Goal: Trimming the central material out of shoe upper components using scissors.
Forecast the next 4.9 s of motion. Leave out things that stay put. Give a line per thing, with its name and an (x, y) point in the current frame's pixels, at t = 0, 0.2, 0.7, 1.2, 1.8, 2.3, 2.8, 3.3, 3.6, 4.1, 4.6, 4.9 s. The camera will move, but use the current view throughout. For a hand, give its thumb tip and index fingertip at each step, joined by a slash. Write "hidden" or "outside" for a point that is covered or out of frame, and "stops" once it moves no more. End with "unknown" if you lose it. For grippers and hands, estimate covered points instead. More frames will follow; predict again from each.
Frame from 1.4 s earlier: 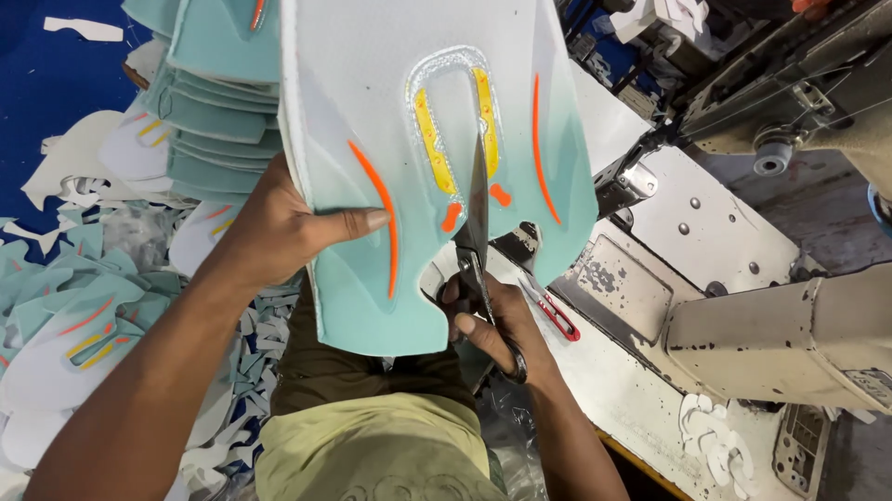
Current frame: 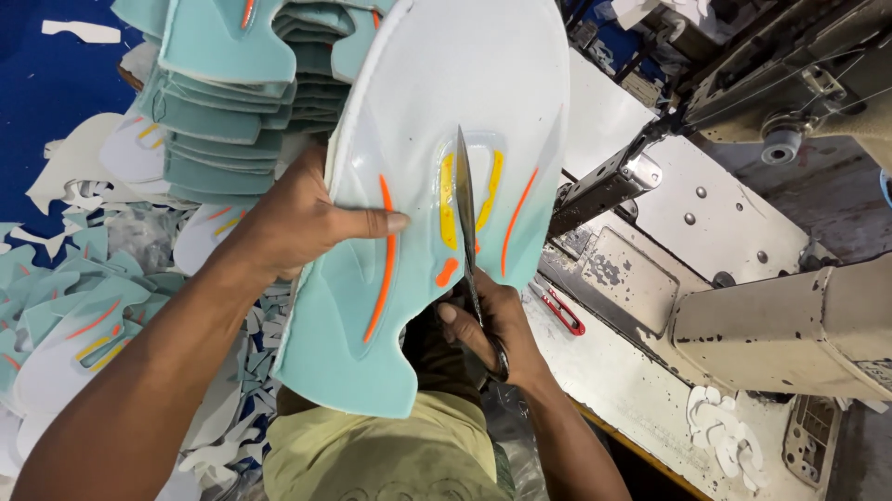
large black-handled scissors: (471, 264) (474, 249) (472, 231) (468, 211) (457, 194) (459, 185) (453, 214) (442, 222) (473, 196) (477, 201) (476, 187) (473, 191)
mint and white shoe upper: (439, 195) (441, 192) (436, 211) (445, 211) (458, 223) (477, 199) (477, 193) (467, 179) (458, 162) (450, 172) (437, 161) (437, 171)
left hand: (401, 226)/(405, 186) (406, 228)/(407, 180) (416, 212)/(418, 171) (416, 203)/(412, 143) (372, 200)/(362, 153) (384, 230)/(369, 189) (378, 226)/(378, 173) (389, 226)/(387, 173) (404, 214)/(382, 167) (405, 211)/(390, 174) stops
right hand: (441, 308)/(440, 283) (450, 304)/(439, 281) (436, 310)/(439, 260) (436, 288)/(435, 248) (425, 297)/(421, 281) (424, 303)/(420, 305) (448, 325)/(453, 295) (482, 305)/(462, 308) (483, 306)/(467, 291) (475, 318)/(470, 285) (480, 308)/(473, 279) (485, 302)/(477, 276)

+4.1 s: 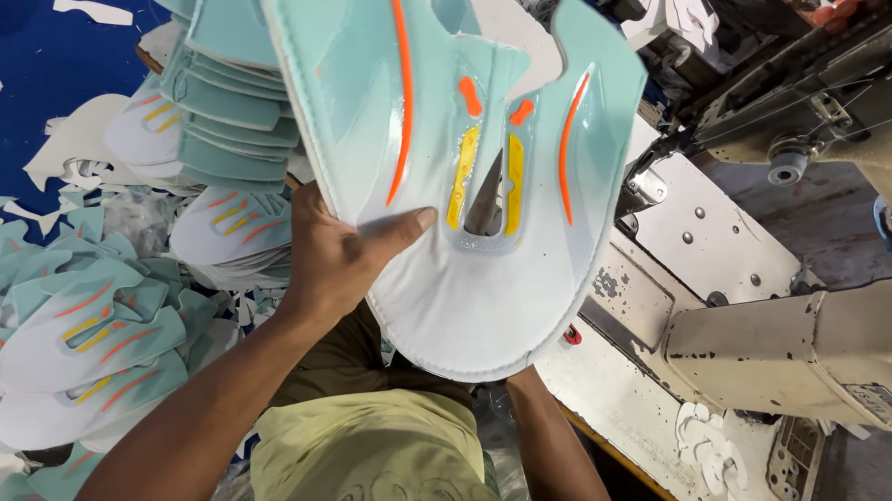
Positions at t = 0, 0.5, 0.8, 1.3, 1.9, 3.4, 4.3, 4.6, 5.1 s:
large black-handled scissors: (484, 212) (482, 198) (479, 201) (477, 194) (485, 195) (490, 221) (465, 272) (470, 285) (442, 240)
mint and white shoe upper: (467, 181) (457, 170) (458, 177) (454, 181) (459, 207) (451, 251) (103, 367) stops
mint and white shoe upper: (230, 31) (230, 31) (230, 31) (230, 31) (230, 31) (230, 31) (230, 31) outside (333, 57)
left hand: (427, 215)/(415, 179) (430, 215)/(411, 178) (428, 221)/(412, 184) (433, 236)/(421, 194) (443, 259)/(434, 213) (371, 271)/(392, 207) (67, 116)/(46, 96) outside (276, 135)/(258, 74)
right hand: (474, 327)/(471, 294) (479, 317)/(473, 288) (484, 311)/(477, 285) (492, 300)/(482, 276) (507, 298)/(492, 276) (516, 303)/(494, 277) (446, 317)/(449, 313) (453, 328)/(453, 318) (423, 294)/(424, 260)

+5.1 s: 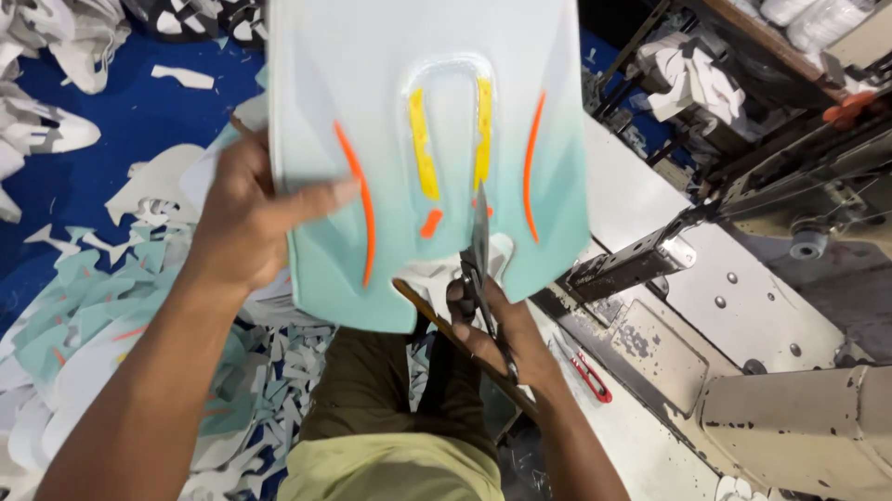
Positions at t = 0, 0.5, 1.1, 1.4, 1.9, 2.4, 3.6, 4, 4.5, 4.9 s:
large black-handled scissors: (477, 278) (471, 284) (481, 274) (483, 277) (478, 302) (490, 309) (482, 316) (483, 313) (482, 313) (487, 292)
mint and white shoe upper: (432, 139) (383, 175) (389, 187) (386, 190) (401, 202) (447, 217) (455, 241) (459, 252) (457, 266) (460, 271)
left hand: (343, 180)/(332, 128) (360, 258)/(358, 221) (384, 270)/(384, 242) (386, 276)/(388, 251) (373, 271)/(377, 240) (390, 262)/(409, 207) (415, 260)/(430, 198) (419, 276)/(432, 219) (432, 251)/(437, 221) (439, 259)/(445, 231)
right hand: (457, 329)/(458, 296) (447, 383)/(454, 330) (481, 358)/(467, 351) (481, 357)/(473, 346) (493, 334)/(465, 352) (482, 378)/(469, 345) (457, 367)/(460, 361) (458, 361)/(455, 333) (462, 370)/(451, 314) (451, 359)/(451, 305)

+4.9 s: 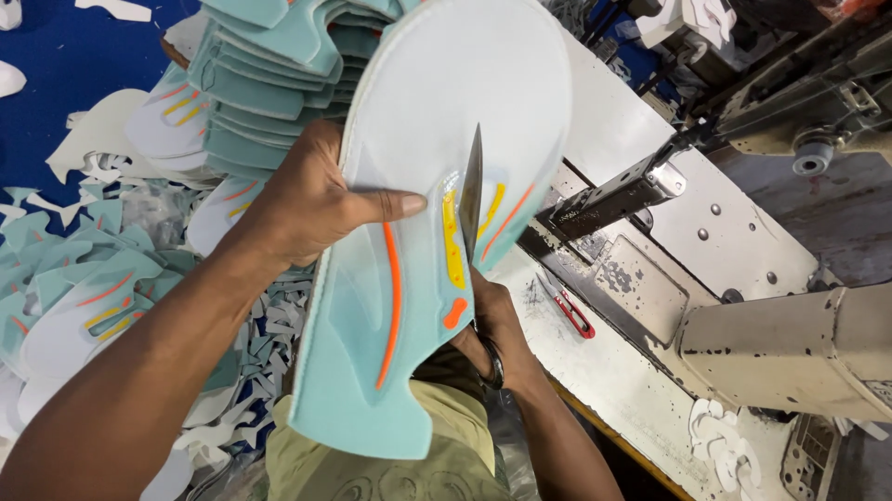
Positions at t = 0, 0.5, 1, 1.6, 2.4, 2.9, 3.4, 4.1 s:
large black-handled scissors: (470, 244) (470, 239) (479, 187) (489, 212) (470, 223) (453, 220) (461, 218) (476, 206)
mint and white shoe upper: (439, 216) (452, 217) (471, 230) (480, 241) (495, 221) (500, 203) (491, 186) (461, 183)
left hand: (417, 208)/(422, 178) (414, 218)/(409, 185) (430, 233)/(412, 164) (412, 215)/(405, 170) (399, 218)/(400, 190) (412, 233)/(412, 180) (418, 208)/(409, 167) (420, 209)/(407, 177)
right hand: (434, 314)/(433, 259) (446, 307)/(450, 264) (457, 282)/(441, 287) (438, 294)/(431, 294) (457, 332)/(464, 293) (459, 335)/(458, 311) (486, 305)/(469, 289) (492, 305)/(474, 291)

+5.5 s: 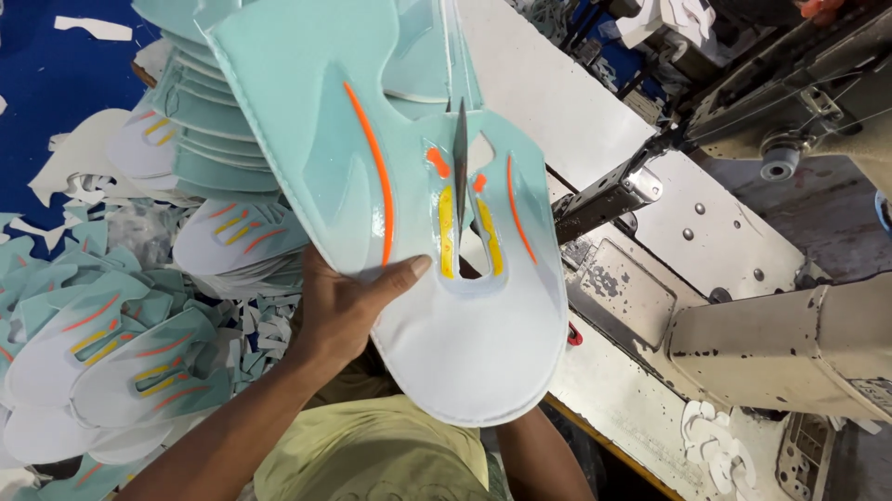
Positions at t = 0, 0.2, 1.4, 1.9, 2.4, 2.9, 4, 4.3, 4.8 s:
large black-handled scissors: (461, 195) (473, 207) (433, 248) (434, 282) (419, 265) (459, 255) (485, 232) (481, 240) (470, 261)
mint and white shoe upper: (425, 223) (432, 242) (273, 305) (212, 380) stops
mint and white shoe upper: (425, 49) (425, 49) (425, 49) outside outside (376, 94) (380, 120) (384, 133) (405, 138)
left hand: (419, 265)/(406, 231) (419, 280)/(410, 245) (199, 318)/(201, 212) outside outside (340, 192)/(338, 144) (378, 228)/(380, 203) (377, 237)/(379, 205) (365, 225)/(370, 194)
right hand: (504, 308)/(479, 292) (507, 307)/(482, 291) (450, 326)/(452, 296) (423, 326)/(427, 319) (400, 313)/(402, 291) (445, 313)/(436, 298) (481, 300)/(463, 289) (445, 291)/(449, 261) (452, 315)/(457, 306)

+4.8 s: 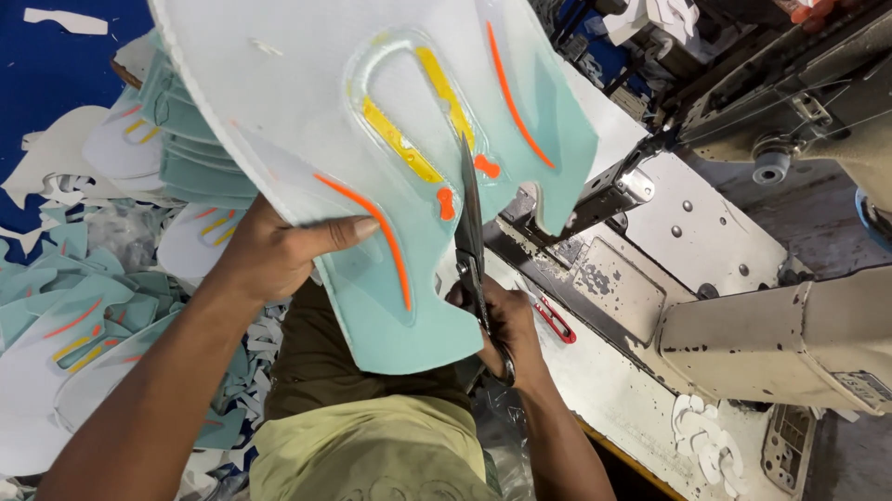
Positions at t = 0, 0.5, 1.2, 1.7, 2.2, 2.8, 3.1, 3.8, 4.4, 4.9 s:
large black-handled scissors: (471, 262) (478, 269) (462, 276) (462, 290) (468, 307) (483, 310) (470, 314) (512, 278) (514, 285) (502, 292)
mint and white shoe upper: (404, 139) (439, 160) (433, 167) (441, 189) (447, 216) (463, 213) (460, 213) (489, 165) (506, 170) (495, 181)
left hand: (367, 229)/(372, 198) (375, 230)/(383, 161) (369, 223)/(379, 173) (383, 233)/(391, 188) (401, 248)/(399, 225) (170, 1)/outside (380, 236)/(384, 201) (443, 191)/(439, 160) (462, 195)/(459, 163) (448, 206)/(448, 170)
right hand: (455, 317)/(459, 307) (473, 341)/(452, 311) (450, 340)/(445, 330) (451, 342)/(439, 338) (458, 355)/(445, 343) (478, 355)/(453, 340) (460, 366)/(440, 350) (518, 355)/(467, 308) (514, 355)/(468, 313) (488, 349)/(466, 331)

